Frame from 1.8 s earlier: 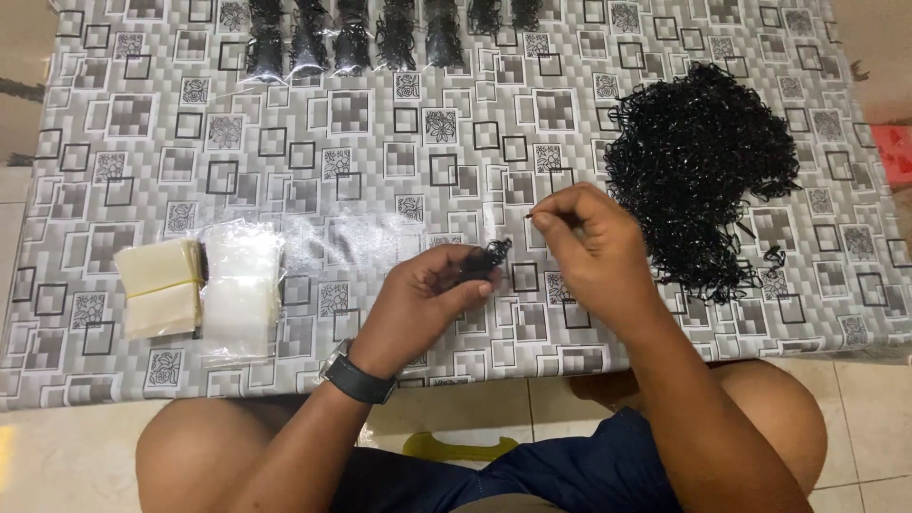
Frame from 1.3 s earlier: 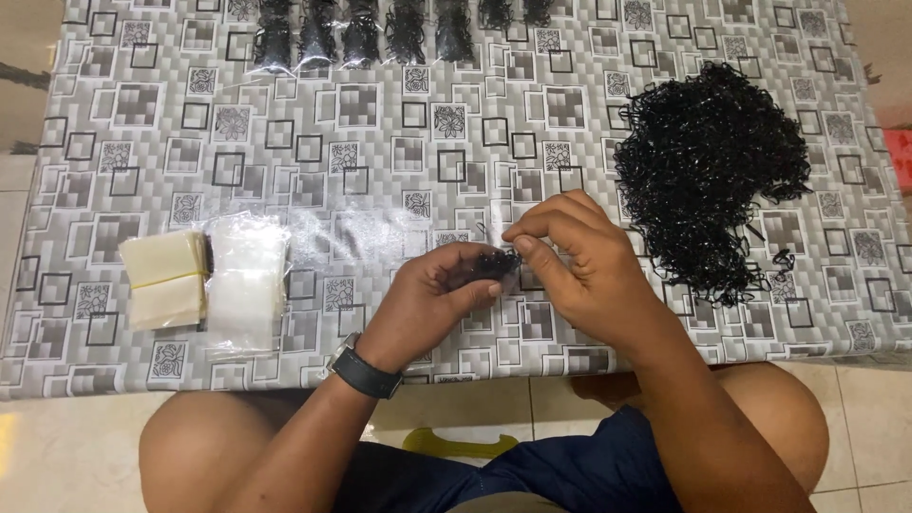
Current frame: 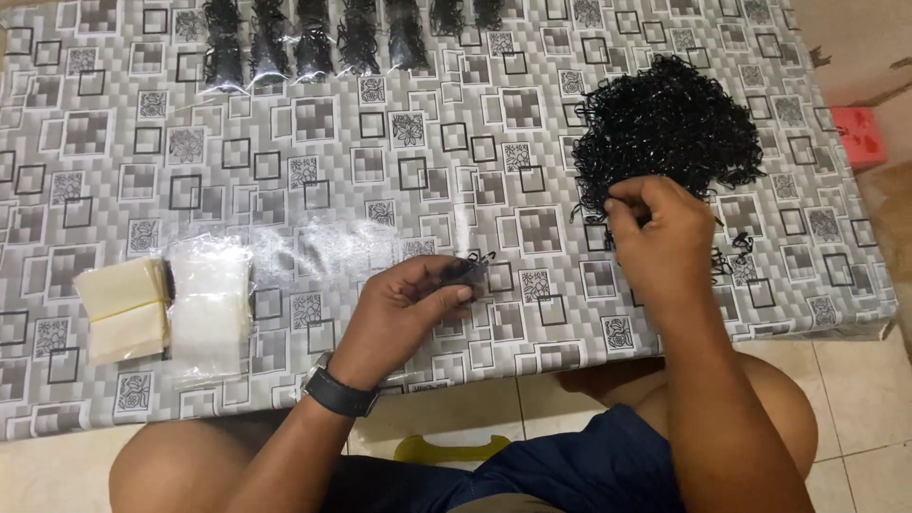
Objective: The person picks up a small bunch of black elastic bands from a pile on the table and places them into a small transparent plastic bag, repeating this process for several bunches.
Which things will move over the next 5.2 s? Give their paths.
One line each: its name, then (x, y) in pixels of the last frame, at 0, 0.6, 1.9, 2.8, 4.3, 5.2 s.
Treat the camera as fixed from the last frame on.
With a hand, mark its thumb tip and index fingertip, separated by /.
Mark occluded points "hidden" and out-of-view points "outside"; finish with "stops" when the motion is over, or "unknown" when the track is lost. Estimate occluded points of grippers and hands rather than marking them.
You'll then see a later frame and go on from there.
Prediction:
small clear bag packed with black elastic bands: (463, 272) (475, 277) (454, 263) (450, 249) (462, 48) (462, 48)
left hand: (468, 291)/(469, 264) (478, 300)/(479, 265) (469, 287)/(457, 228) (459, 278)/(412, 206) (454, 287)/(442, 232) (249, 310)/(225, 274)
right hand: (610, 205)/(611, 196) (510, 235)/(518, 215) (484, 267)/(476, 251) (473, 255)/(470, 245) (486, 173)/(491, 138) (623, 196)/(612, 181)

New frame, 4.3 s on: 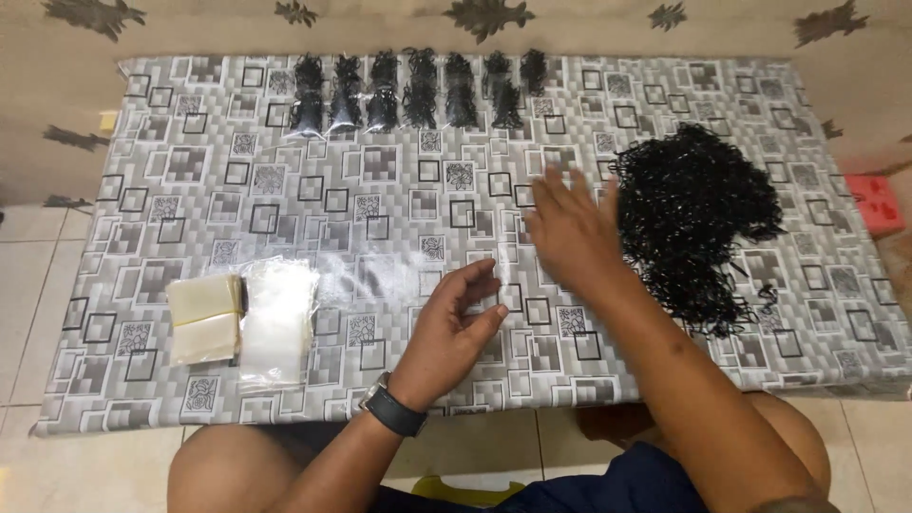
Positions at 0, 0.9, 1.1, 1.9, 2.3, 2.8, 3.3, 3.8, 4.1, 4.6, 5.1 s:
small clear plastic bag: hidden hidden hidden hidden hidden hidden hidden hidden hidden (301, 285) (494, 301)
pile of black elastic bands: (693, 217) (693, 217) (699, 214) (689, 220) (693, 226) (692, 226) (684, 228) (684, 230) (686, 232) (691, 239) (705, 231)
left hand: (501, 312)/(491, 262) (311, 322)/(293, 287) (312, 327)/(290, 287) (309, 318)/(291, 299) (305, 310)/(289, 303) (290, 312)/(286, 294) (281, 311)/(284, 288) (283, 314)/(278, 286) (278, 312)/(277, 278) (313, 271)/(299, 245) (489, 295)/(484, 277)
right hand: (529, 214)/(533, 184) (653, 242)/(643, 228) (684, 233)/(695, 196) (686, 197)/(687, 165) (701, 211)/(687, 190) (673, 232)/(698, 203) (750, 205)/(750, 176) (727, 134)/(732, 116) (740, 164)/(721, 154) (740, 226)/(745, 200) (498, 322)/(496, 301)

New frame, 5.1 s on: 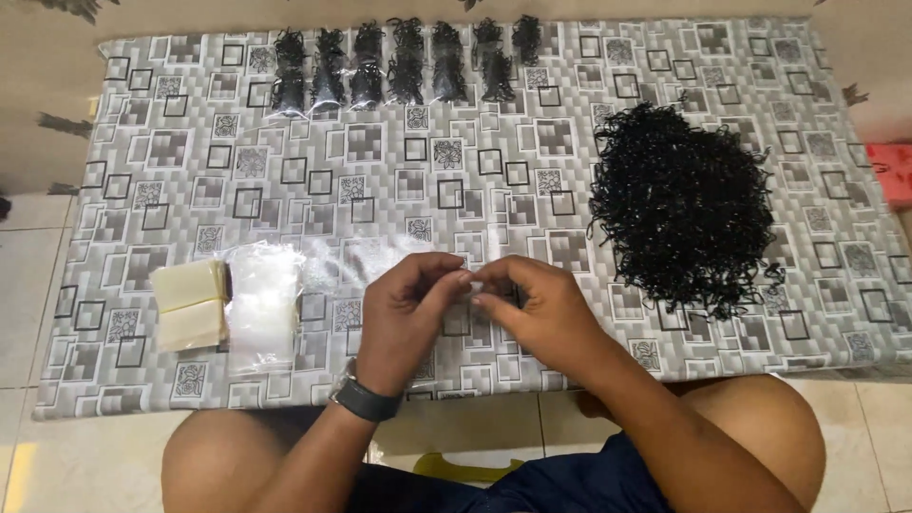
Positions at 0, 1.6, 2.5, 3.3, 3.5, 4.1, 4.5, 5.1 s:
small clear plastic bag: (469, 282) (513, 255) (494, 284) (467, 278) (470, 283) (487, 284) (488, 285) (434, 268)
left hand: (463, 276)/(458, 258) outside/(641, 511) (493, 309)/(493, 259) (488, 301)/(462, 242) (489, 302)/(466, 245) (503, 310)/(483, 251) (503, 309)/(484, 249) (458, 285)/(428, 226)
right hand: (473, 304)/(471, 282) (535, 257)/(531, 250) (511, 299)/(488, 278) (640, 215)/(642, 205) (647, 214)/(648, 198) (527, 267)/(529, 249) (535, 262)/(523, 249) (493, 294)/(479, 281)

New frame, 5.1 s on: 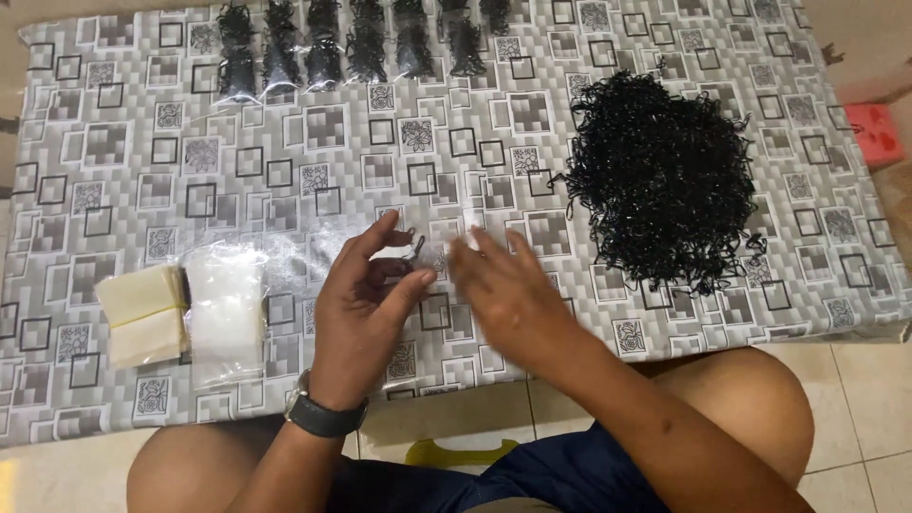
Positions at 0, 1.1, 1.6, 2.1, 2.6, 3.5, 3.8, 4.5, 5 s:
small clear plastic bag: (403, 259) (426, 278) (430, 281) (424, 280) (430, 281) (436, 283) (428, 284) (445, 290) (456, 286)
left hand: (430, 276)/(394, 215) (448, 296)/(432, 235) (450, 299)/(433, 237) (447, 298)/(429, 235) (451, 300)/(433, 237) (455, 303)/(439, 240) (450, 302)/(430, 239) (462, 306)/(444, 243) (469, 310)/(452, 247)
right hand: (469, 283)/(454, 269) (680, 170)/(669, 134) (575, 221)/(541, 175) (667, 162)/(662, 141) (639, 227)/(646, 192) (610, 214)/(629, 164) (644, 185)/(636, 168) (587, 226)/(574, 206) (494, 283)/(489, 264)

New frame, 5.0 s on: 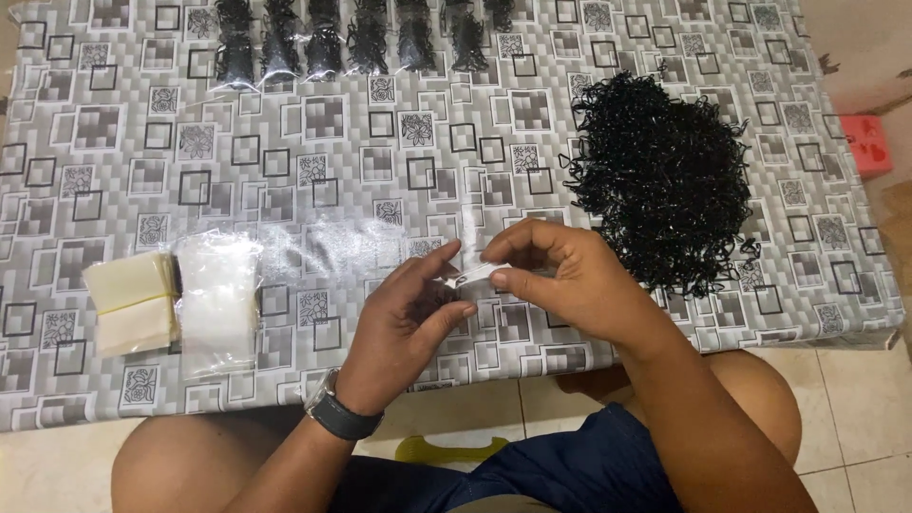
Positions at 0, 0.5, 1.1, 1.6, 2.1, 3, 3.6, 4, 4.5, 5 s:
small clear plastic bag: (456, 282) (463, 297) (464, 295) (428, 283) (422, 282) (419, 284) (434, 286) (442, 290) (446, 284) (446, 283)
left hand: (468, 307)/(453, 243) (481, 325)/(466, 247) (469, 306)/(457, 236) (461, 300)/(432, 237) (452, 298)/(430, 235) (451, 300)/(428, 234) (464, 307)/(440, 239) (475, 309)/(441, 232) stops
right hand: (494, 280)/(489, 261) (483, 294)/(470, 292) (473, 307)/(459, 289) (568, 204)/(583, 178) (667, 171)/(660, 154) (671, 170)/(674, 136) (658, 197)/(659, 186) (538, 232)/(540, 213) (499, 248)/(492, 235) (573, 234)/(568, 218)

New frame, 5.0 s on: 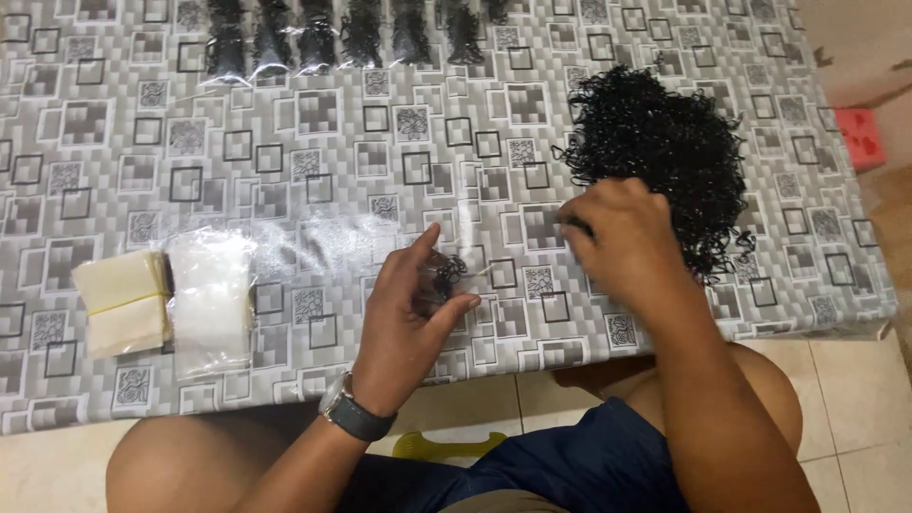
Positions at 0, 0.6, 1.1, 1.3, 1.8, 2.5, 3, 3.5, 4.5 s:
small clear plastic bag: (443, 278) (447, 278) (450, 281) (451, 280) (451, 281) (453, 280) (421, 235) (390, 173) (448, 256)
left hand: (471, 300)/(434, 225) (470, 303)/(435, 226) (475, 307)/(447, 233) (477, 306)/(448, 232) (476, 304)/(446, 230) (476, 303)/(443, 229) (442, 259)/(411, 187) (423, 204)/(372, 110) (478, 279)/(448, 205)
right hand: (570, 229)/(564, 212) (656, 197)/(652, 177) (579, 215)/(583, 194) (511, 246)/(513, 225) (502, 255)/(497, 225) (521, 244)/(508, 215) (517, 254)/(503, 243) (614, 181)/(611, 167) (500, 230)/(495, 210)

